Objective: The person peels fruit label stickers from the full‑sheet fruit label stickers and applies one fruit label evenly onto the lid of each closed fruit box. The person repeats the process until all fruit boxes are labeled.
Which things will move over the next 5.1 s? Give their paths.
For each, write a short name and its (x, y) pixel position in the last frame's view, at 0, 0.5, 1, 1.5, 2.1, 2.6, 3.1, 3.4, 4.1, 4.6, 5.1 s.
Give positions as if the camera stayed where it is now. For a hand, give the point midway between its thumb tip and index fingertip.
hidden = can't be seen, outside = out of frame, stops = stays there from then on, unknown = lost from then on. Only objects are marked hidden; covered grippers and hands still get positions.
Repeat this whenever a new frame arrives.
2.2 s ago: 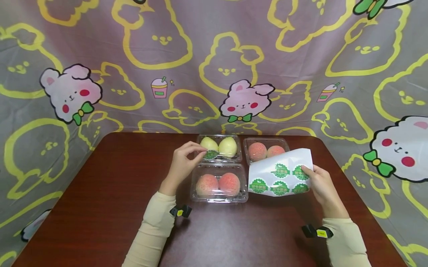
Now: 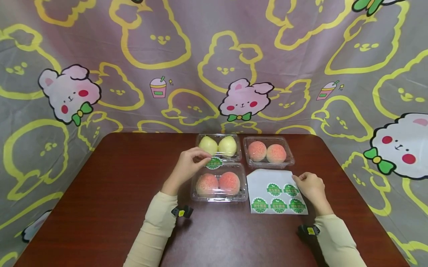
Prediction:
round green fruit label sticker: (213, 162) (214, 163) (215, 164) (218, 167) (219, 172) (220, 175) stops
left hand: (211, 159) (211, 159) (212, 160) (215, 162) (216, 168) (217, 170) stops
right hand: (297, 181) (280, 176) (263, 173) (249, 174) (245, 175) stops

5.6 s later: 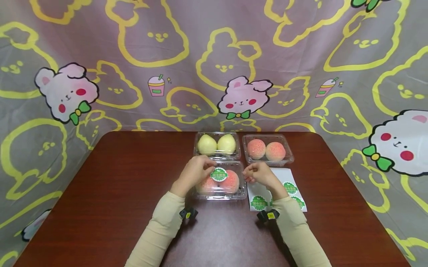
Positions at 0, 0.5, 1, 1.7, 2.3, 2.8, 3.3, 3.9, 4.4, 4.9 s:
left hand: (216, 168) (221, 175) (225, 182) (225, 184) (221, 185) (214, 182) (209, 174) (195, 167) (191, 172) (191, 174)

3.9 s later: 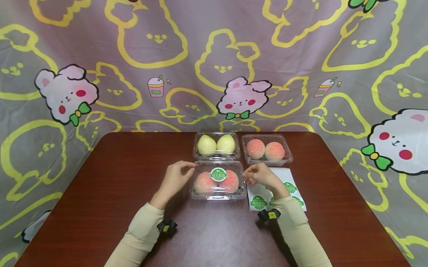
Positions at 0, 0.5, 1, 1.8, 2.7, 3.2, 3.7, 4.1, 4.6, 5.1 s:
round green fruit label sticker: (218, 174) (218, 174) (218, 175) (211, 175) (202, 175) (196, 174) (189, 173) (183, 172) (174, 172) (167, 170)
clear box of two peaches: (218, 181) (218, 181) (217, 182) (211, 182) (201, 181) (195, 180) (189, 180) (182, 179) (174, 178) (166, 177)
left hand: (194, 168) (191, 172) (190, 175) (185, 176) (175, 176) (170, 176) (163, 175) (157, 174) (149, 173) (141, 173)
right hand: (244, 177) (244, 178) (243, 180) (237, 180) (227, 179) (222, 179) (215, 178) (209, 179) (200, 178) (193, 176)

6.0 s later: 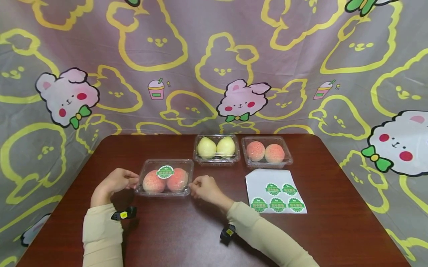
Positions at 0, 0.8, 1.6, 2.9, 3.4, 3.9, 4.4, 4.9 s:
round green fruit label sticker: (165, 172) (164, 162) (163, 161) (167, 149) (167, 146) stops
clear box of two peaches: (165, 179) (163, 169) (163, 168) (167, 155) (168, 152) stops
left hand: (137, 182) (136, 174) (136, 177) (142, 165) (142, 160) (142, 159) (138, 159) (141, 156)
right hand: (189, 188) (187, 177) (186, 182) (184, 169) (184, 165) (184, 164) (188, 167) (195, 168)

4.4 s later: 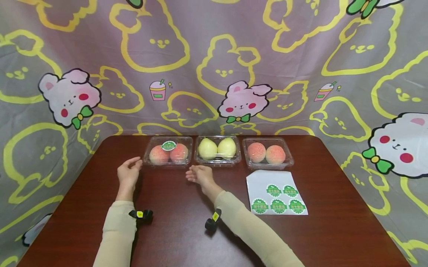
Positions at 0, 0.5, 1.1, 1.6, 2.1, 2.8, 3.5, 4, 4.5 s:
left hand: (139, 159) (142, 157) (157, 157) (179, 163) (195, 166) (199, 163) (199, 162) (200, 164) (199, 168)
right hand: (189, 168) (196, 169) (208, 166) (220, 163) (230, 161) (235, 163) (235, 162) (235, 164) (236, 168)

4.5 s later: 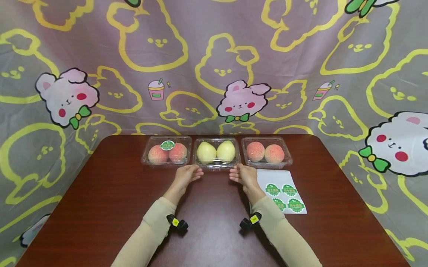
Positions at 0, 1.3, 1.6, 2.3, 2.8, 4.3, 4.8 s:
clear box of two yellow pears: (216, 154) (217, 157) (217, 160) (217, 164) (217, 165) (218, 173) (218, 177)
left hand: (198, 168) (192, 167) (192, 170) (190, 169) (191, 169) (191, 172) (191, 174)
right hand: (235, 167) (241, 167) (241, 171) (245, 169) (242, 170) (243, 174) (244, 178)

